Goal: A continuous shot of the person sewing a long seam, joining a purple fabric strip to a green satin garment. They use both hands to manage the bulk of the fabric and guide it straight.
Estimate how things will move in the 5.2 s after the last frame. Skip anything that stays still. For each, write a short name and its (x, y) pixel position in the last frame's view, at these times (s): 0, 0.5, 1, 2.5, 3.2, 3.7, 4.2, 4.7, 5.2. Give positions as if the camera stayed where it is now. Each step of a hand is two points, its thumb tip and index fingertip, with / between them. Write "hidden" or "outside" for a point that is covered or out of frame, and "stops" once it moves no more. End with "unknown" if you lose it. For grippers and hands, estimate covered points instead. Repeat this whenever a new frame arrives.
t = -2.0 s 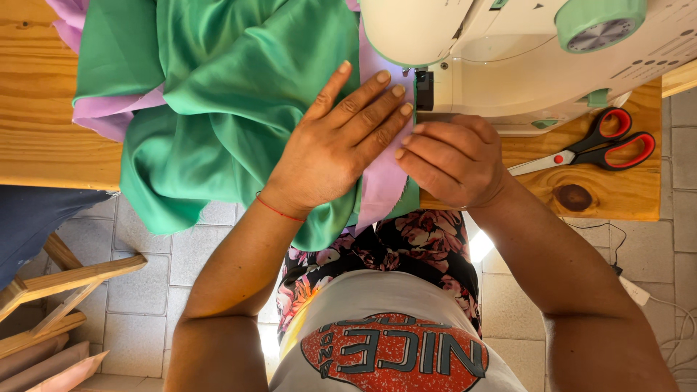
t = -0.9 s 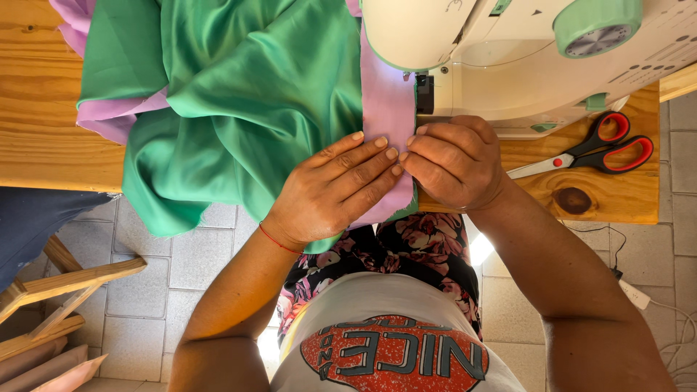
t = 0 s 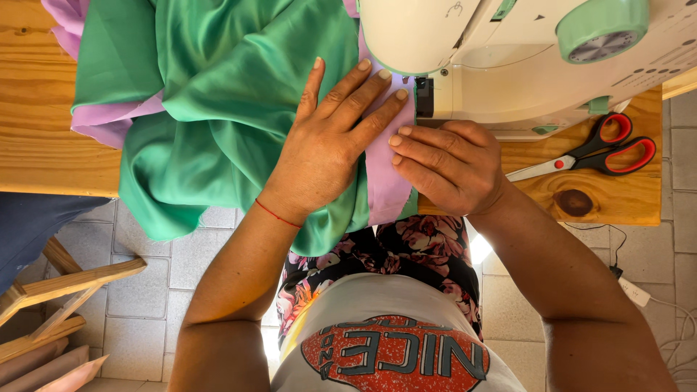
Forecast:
purple fabric strip: (382, 152) (381, 154) (385, 167) (381, 153) (381, 154) (380, 154) (393, 167) (391, 121) (387, 119)
left hand: (370, 123)/(403, 94) (371, 120)/(407, 93) (373, 130)/(407, 104) (375, 116)/(406, 88) (375, 123)/(407, 96) (375, 120)/(407, 92) (379, 147)/(406, 127) (374, 179)/(396, 164) (380, 187)/(392, 173)
right hand: (399, 153)/(397, 163) (396, 153)/(398, 159) (397, 147)/(398, 155) (394, 145)/(396, 155) (394, 147)/(397, 156) (393, 147)/(396, 158) (439, 134)/(438, 148) (417, 143)/(436, 134) (403, 147)/(404, 145)

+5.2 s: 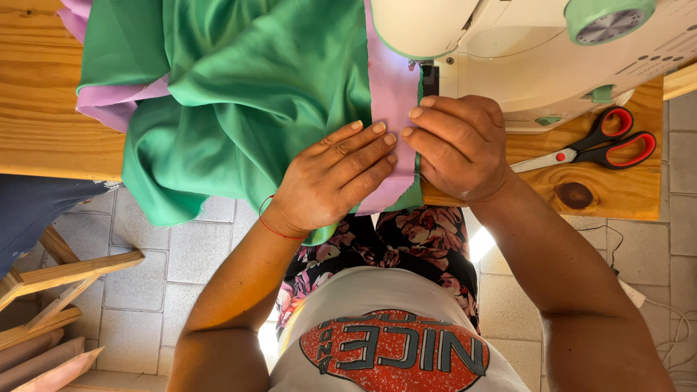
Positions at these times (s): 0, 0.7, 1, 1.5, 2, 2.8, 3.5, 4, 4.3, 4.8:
green satin garment: (236, 103) (234, 99) (233, 98) (232, 98) (233, 97) (235, 96) (267, 77) (286, 103) (307, 118) (288, 103)
purple fabric strip: (392, 106) (389, 142) (388, 141) (387, 141) (389, 144) (389, 140) (390, 119) (389, 114) (390, 118) (394, 152)
left hand: (384, 172)/(396, 159) (374, 115)/(405, 85) (382, 121)/(413, 88) (381, 119)/(413, 85) (380, 116)/(413, 88) (378, 113)/(416, 82) (310, 134)/(250, 60) (222, 24)/(216, 16) (257, 33)/(248, 5) (375, 141)/(401, 121)
right hand: (407, 135)/(408, 134) (409, 139)/(404, 145) (410, 138)/(404, 145) (405, 128)/(406, 141) (406, 125)/(405, 138) (405, 124)/(404, 136) (404, 123)/(405, 140) (401, 123)/(402, 139) (404, 120)/(401, 133) (437, 120)/(425, 139)

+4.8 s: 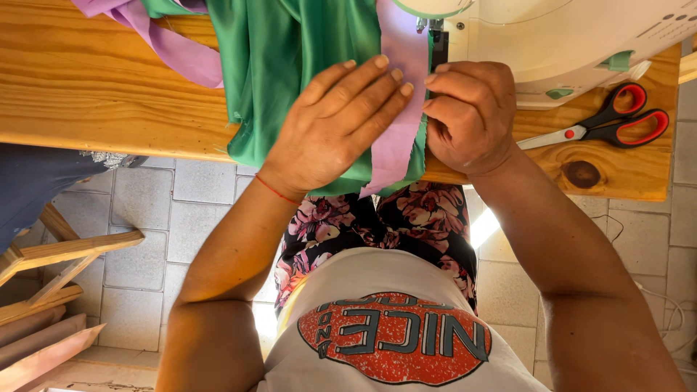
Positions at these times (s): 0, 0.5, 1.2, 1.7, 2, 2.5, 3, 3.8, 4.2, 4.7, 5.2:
green satin garment: (292, 68) (294, 61) (294, 56) (282, 51) (282, 48) stops
purple fabric strip: (401, 123) (406, 59) (403, 64) (395, 102) (393, 100) (393, 100) (394, 99) (395, 105) (394, 102) (392, 97) (391, 95)
left hand: (381, 109)/(409, 89) (391, 124)/(420, 104) (387, 133)/(411, 119) (379, 84)/(409, 47) (378, 80)/(410, 50) (382, 77)/(409, 47) (382, 75)/(411, 42) (384, 79)/(415, 46) (387, 76)/(414, 42) (384, 70)/(412, 34) (385, 63)/(411, 28)
right hand: (446, 90)/(433, 109) (454, 89)/(447, 96) (419, 92)/(411, 102) (414, 93)/(411, 109) (415, 95)/(412, 110) (414, 92)/(411, 109) (416, 86)/(412, 104) stops

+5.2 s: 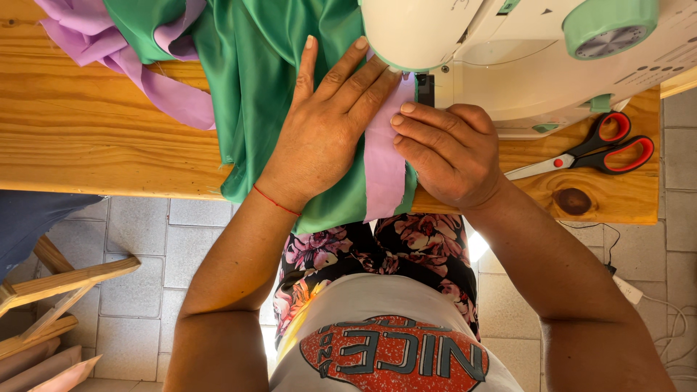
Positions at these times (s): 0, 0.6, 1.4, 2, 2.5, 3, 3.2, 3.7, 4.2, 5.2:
green satin garment: (268, 96) (279, 98) (285, 107) (283, 105) (268, 99) (267, 98) (265, 98) (263, 97) (260, 95) (278, 94)
purple fabric strip: (380, 137) (392, 171) (391, 127) (386, 123) (382, 139) (378, 138) (378, 138) (377, 136) (377, 136) (391, 104)
left hand: (373, 107)/(397, 73) (379, 156)/(408, 135) (388, 206)/(411, 190) (381, 214)/(399, 198) (361, 118)/(395, 89) (364, 112)/(393, 83) (364, 108)/(394, 78) (363, 101)/(391, 74) (364, 95)/(389, 71) (385, 164)/(409, 144)
right hand: (401, 128)/(399, 145) (431, 130)/(431, 145) (418, 132)/(422, 134) (399, 158)/(398, 160) (399, 155)/(400, 164) (397, 145)/(401, 159) (397, 141)/(400, 158) (395, 138)/(398, 157) (394, 139)/(397, 156) (418, 142)/(412, 155)

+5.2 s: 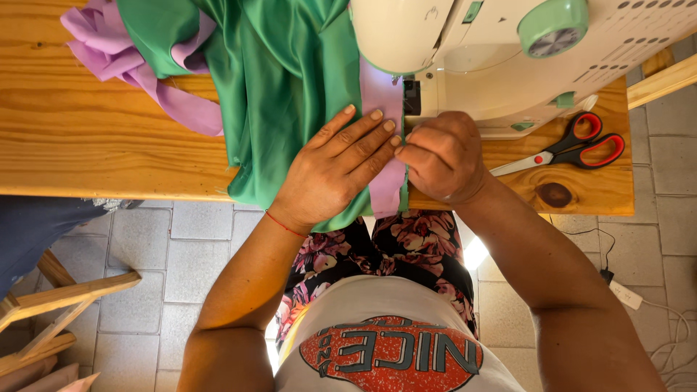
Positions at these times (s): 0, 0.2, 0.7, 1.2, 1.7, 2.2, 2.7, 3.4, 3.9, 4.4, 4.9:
green satin garment: (281, 96) (284, 108) (284, 112) (284, 109) (275, 104) stops
purple fabric strip: (382, 103) (382, 115) (383, 120) (382, 120) (379, 145) (378, 143) (378, 153) (380, 158) (380, 152) (380, 149) (383, 156)
left hand: (379, 158)/(400, 139) (378, 175)/(400, 155) (384, 187)/(401, 171) (384, 192)/(399, 178) (365, 124)/(392, 98) (365, 123)/(393, 96) (369, 125)/(396, 100) (371, 130)/(400, 103) (372, 128)/(400, 100) (373, 123)/(400, 95) (375, 130)/(403, 100)
right hand: (408, 138)/(403, 150) (423, 138)/(411, 144) (389, 146)/(409, 138) (391, 150)/(400, 150) (398, 143)/(397, 157) (399, 140)/(396, 155) (398, 137)/(395, 151) (396, 133)/(395, 149) stops

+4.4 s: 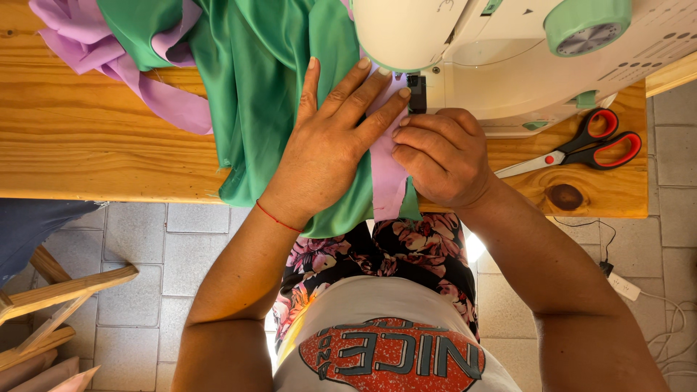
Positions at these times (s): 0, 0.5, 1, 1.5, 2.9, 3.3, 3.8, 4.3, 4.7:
green satin garment: (268, 100) (269, 100) (268, 99) (269, 98) (291, 124) (287, 119) (269, 106) (268, 101) (268, 100)
purple fabric strip: (382, 152) (385, 160) (383, 152) (383, 149) (389, 131) (387, 129) (387, 129) (384, 125) (383, 123)
left hand: (374, 124)/(403, 94) (376, 132)/(407, 99) (371, 125)/(406, 95) (374, 121)/(405, 89) (394, 210)/(407, 196) (393, 223)/(405, 209) (388, 166)/(392, 91) (387, 159)/(393, 89) (386, 151)/(391, 86)
right hand: (399, 135)/(400, 151) (400, 134)/(400, 149) (402, 135)/(400, 149) (404, 134)/(399, 149) (426, 130)/(410, 139) (404, 158)/(399, 158) (400, 153)/(398, 158) (399, 148)/(397, 155) (394, 142)/(393, 149)

